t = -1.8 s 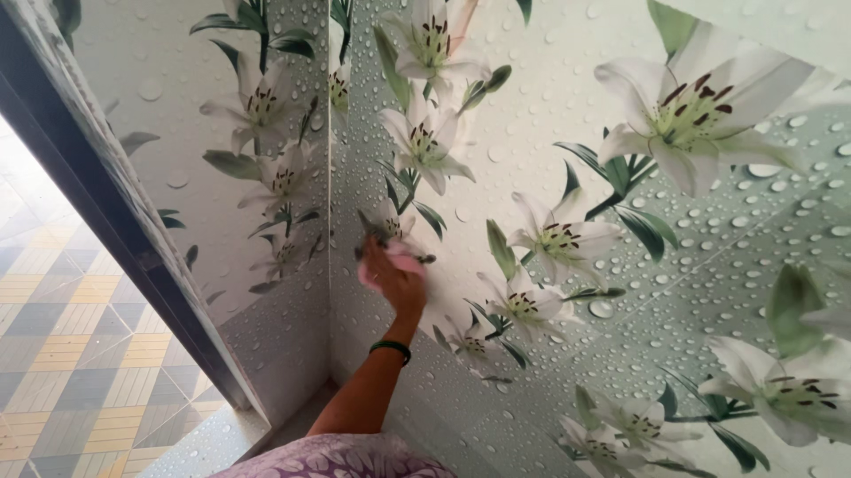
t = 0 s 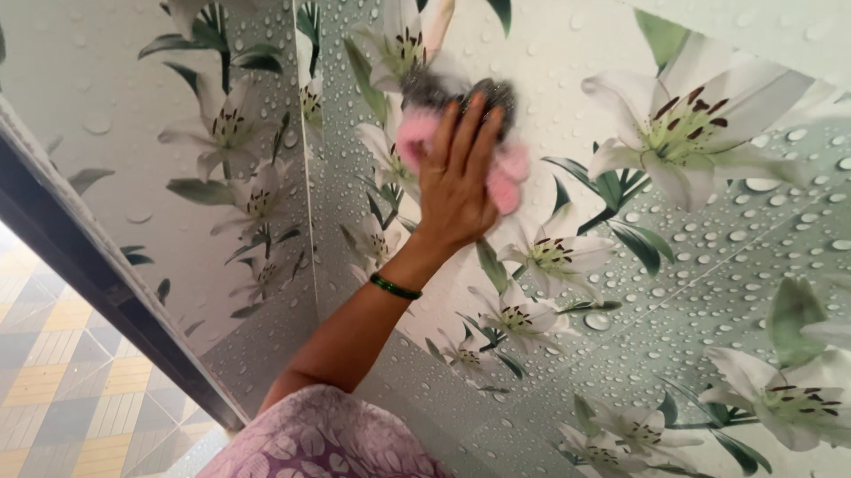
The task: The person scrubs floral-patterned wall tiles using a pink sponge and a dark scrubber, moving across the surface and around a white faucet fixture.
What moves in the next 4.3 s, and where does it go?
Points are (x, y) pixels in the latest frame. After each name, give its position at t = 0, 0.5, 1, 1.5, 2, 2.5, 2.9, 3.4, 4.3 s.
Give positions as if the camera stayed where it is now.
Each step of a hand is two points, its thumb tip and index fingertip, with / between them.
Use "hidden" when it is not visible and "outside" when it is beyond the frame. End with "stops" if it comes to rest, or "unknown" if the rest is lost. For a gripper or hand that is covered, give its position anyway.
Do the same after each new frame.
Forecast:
pink sponge with dark steel scrubber: (463, 137) (390, 324) (449, 393) (407, 380) (331, 357) (204, 360) (248, 378) (416, 427) (458, 451)
left hand: (446, 135)/(423, 96) (387, 297)/(369, 290) (454, 370)/(455, 366) (403, 357)/(430, 355) (321, 333)/(346, 333) (214, 349)/(221, 346) (259, 363)/(262, 361) (416, 406)/(428, 386) (464, 471)/(502, 455)

